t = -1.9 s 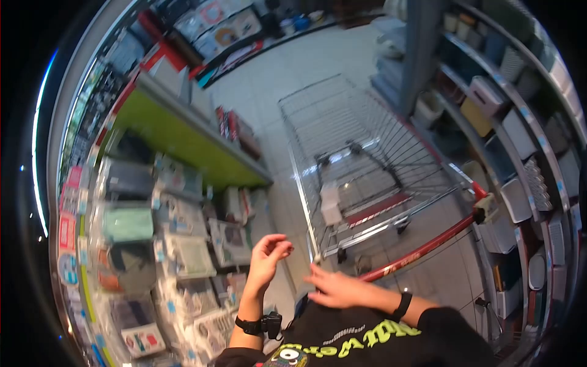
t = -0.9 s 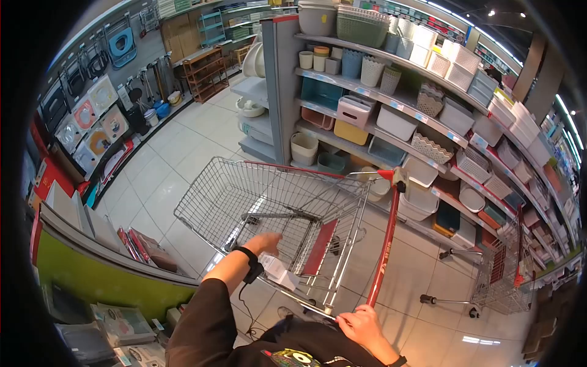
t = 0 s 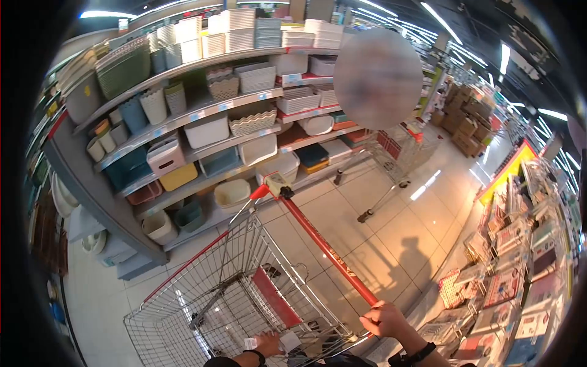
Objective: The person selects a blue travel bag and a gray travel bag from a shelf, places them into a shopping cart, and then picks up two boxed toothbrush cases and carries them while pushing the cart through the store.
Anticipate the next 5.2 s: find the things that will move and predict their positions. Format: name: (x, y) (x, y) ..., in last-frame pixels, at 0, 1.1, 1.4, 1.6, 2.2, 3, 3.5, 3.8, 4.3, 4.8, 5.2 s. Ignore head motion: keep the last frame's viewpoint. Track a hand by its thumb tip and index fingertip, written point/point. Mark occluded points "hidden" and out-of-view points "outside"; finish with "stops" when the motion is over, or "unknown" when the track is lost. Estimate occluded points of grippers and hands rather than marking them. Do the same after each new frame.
wire shopping cart with red handle: (243, 298) (267, 294) (267, 300) (265, 302) (275, 304) (277, 311) (252, 327) (241, 245) (218, 327) (215, 301) (241, 295)
white toothbrush case box: (254, 344) hidden hidden hidden hidden hidden (239, 270) (275, 328) (292, 349) outside outside
white toothbrush case box: (288, 342) (288, 342) (288, 342) (288, 342) (262, 327) (245, 318) (258, 326) outside outside outside outside
left hand: (283, 354)/(275, 335) (283, 352)/(279, 333) (280, 349)/(282, 334) (274, 349)/(280, 337) (267, 338)/(253, 323) (251, 328)/(233, 314) (243, 334)/(196, 300) outside/(192, 366) outside/(229, 334) outside/(282, 362) outside
right hand: (362, 319)/(366, 320) (360, 315)/(369, 318) (359, 315)/(367, 318) (359, 316)/(365, 319) (358, 317)/(361, 318) (355, 308)/(366, 279) (341, 293)/(340, 274) (340, 284)/(336, 278) (345, 290)/(339, 279) (365, 305)/(367, 293) (375, 323)/(382, 306)

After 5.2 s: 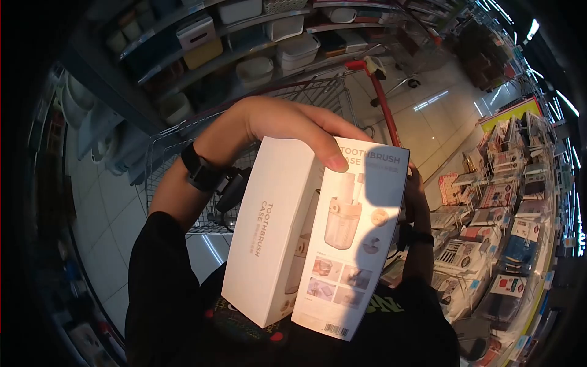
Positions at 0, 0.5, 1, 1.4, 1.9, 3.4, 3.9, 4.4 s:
wire shopping cart with red handle: (275, 133) (272, 157) (256, 178) (250, 177) (211, 177) (188, 188) (222, 166) (272, 169)
white toothbrush case box: (349, 239) (295, 331) (196, 350) (121, 321) (107, 306) (112, 283) (115, 280) (139, 288)
white toothbrush case box: (271, 229) (230, 308) (156, 313) (99, 291) (89, 278) (86, 262) (89, 259) (109, 256)
left hand: (341, 168)/(372, 158) (292, 291)/(335, 264) (188, 322)/(234, 312) (104, 294)/(141, 290) (91, 276)/(123, 275) (88, 242)/(123, 242) (92, 238)/(127, 239) (118, 248)/(165, 251)
right hand: (396, 174)/(402, 160) (378, 233)/(393, 214) (352, 291)/(376, 280) (339, 290)/(362, 283) (235, 305)/(261, 320) (146, 243)/(153, 227) (177, 235)/(183, 237) (225, 258)/(232, 261)

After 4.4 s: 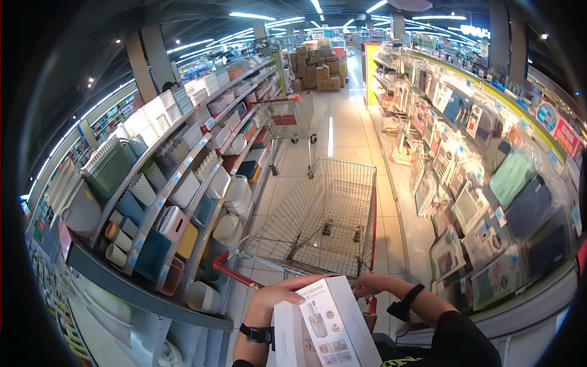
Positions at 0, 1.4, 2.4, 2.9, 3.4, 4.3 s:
wire shopping cart with red handle: (321, 225) (366, 145) (370, 114) (360, 96) (354, 87) (345, 78)
white toothbrush case box: (336, 326) (380, 183) (385, 126) (373, 102) (367, 101) (358, 87)
white toothbrush case box: (292, 338) (352, 183) (366, 125) (357, 102) (352, 102) (349, 90)
left hand: (301, 300)/(326, 280) (364, 160)/(383, 166) (375, 114)/(385, 122) (367, 92)/(375, 97) (364, 92)/(368, 98) (351, 82)/(353, 88)
right hand: (354, 296)/(359, 297) (405, 201)/(396, 194) (381, 140)/(384, 139) (375, 111)/(372, 114) (366, 101)/(364, 100) (359, 83)/(355, 87)

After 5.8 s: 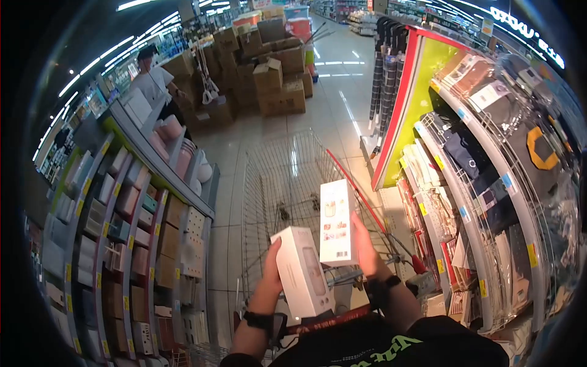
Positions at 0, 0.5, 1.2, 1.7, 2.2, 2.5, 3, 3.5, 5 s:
wire shopping cart with red handle: (303, 211) (274, 154) (274, 107) (278, 88) (282, 78) (288, 72) (306, 63) (314, 55) (346, 42)
white toothbrush case box: (338, 223) (322, 149) (312, 106) (298, 92) (311, 82) (312, 79) (304, 71) (313, 61) (345, 46)
white toothbrush case box: (302, 272) (290, 197) (274, 134) (275, 109) (280, 89) (284, 81) (289, 76) (300, 67) (337, 49)
left hand: (277, 240)/(296, 240) (277, 165)/(298, 171) (269, 122)/(283, 119) (269, 102)/(281, 100) (277, 82)/(288, 82) (281, 75)/(290, 75) (287, 70)/(296, 72) (299, 61)/(306, 64) (337, 45)/(342, 49)
right hand: (356, 213)/(335, 212) (334, 140)/(312, 142) (319, 103)/(301, 101) (307, 85)/(299, 91) (303, 85)/(307, 83) (320, 75)/(315, 75) (309, 69)/(305, 71) (316, 58)/(313, 63) (348, 44)/(344, 46)

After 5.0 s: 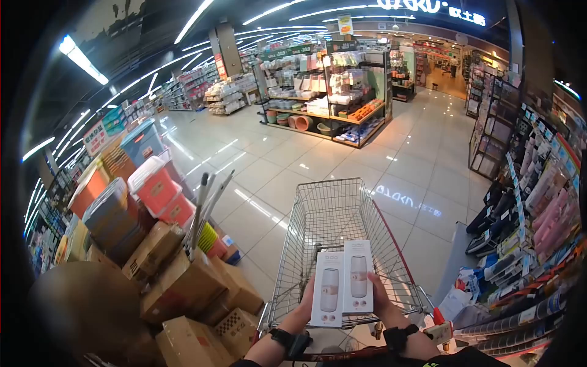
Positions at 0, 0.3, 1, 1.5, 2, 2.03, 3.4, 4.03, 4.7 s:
wire shopping cart with red handle: (338, 248) (341, 219) (350, 169) (370, 154) (383, 141) (384, 141) (406, 115) (416, 108) (425, 103)
white toothbrush case box: (358, 276) (358, 245) (368, 189) (367, 159) (373, 143) (374, 142) (401, 114) (412, 105) (421, 100)
white toothbrush case box: (328, 289) (332, 257) (348, 194) (346, 170) (354, 152) (355, 151) (387, 122) (399, 113) (410, 108)
left hand: (316, 272)/(334, 273) (321, 242)/(337, 244) (339, 184)/(352, 190) (342, 162)/(353, 166) (351, 145)/(360, 150) (352, 145)/(361, 149) (382, 118)/(386, 123) (396, 111)/(399, 115) (406, 105)/(409, 110)
right hand: (369, 272)/(349, 274) (369, 241)/(353, 243) (377, 185)/(365, 188) (373, 156)/(365, 158) (377, 139)/(373, 143) (378, 138)/(374, 142) (404, 110)/(402, 115) (415, 102)/(413, 106) (423, 98)/(422, 101)

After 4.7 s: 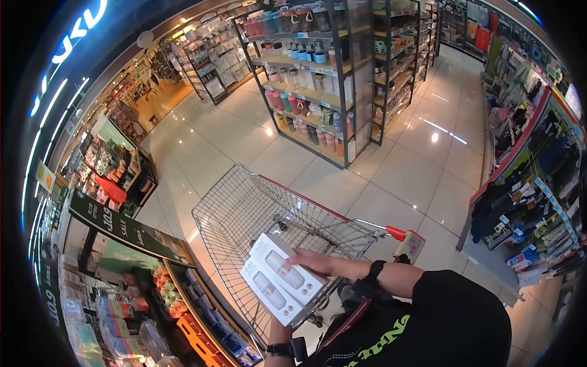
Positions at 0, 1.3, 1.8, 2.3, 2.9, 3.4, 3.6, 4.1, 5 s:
wire shopping cart with red handle: (275, 239) (226, 168) (210, 156) (205, 145) (191, 133) (175, 130) (175, 129) (168, 129) (158, 130)
white toothbrush case box: (287, 269) (210, 181) (194, 171) (184, 156) (178, 143) (178, 136) (177, 135) (171, 129) (162, 129)
white toothbrush case box: (269, 292) (202, 215) (186, 197) (176, 181) (173, 165) (173, 151) (172, 149) (171, 146) (163, 144)
left hand: (262, 302)/(272, 292) (200, 213)/(209, 211) (185, 192)/(191, 191) (176, 177)/(179, 178) (172, 160)/(172, 163) (172, 149)/(169, 152) (166, 147)/(171, 151) (169, 145)/(170, 149) (162, 143)/(159, 147)
right hand: (287, 260)/(280, 259) (205, 171)/(211, 178) (192, 161)/(196, 168) (183, 148)/(185, 156) (178, 137)/(180, 143) (178, 130)/(178, 137) (177, 130)/(177, 137) (172, 125)/(172, 131) (162, 124)/(163, 129)

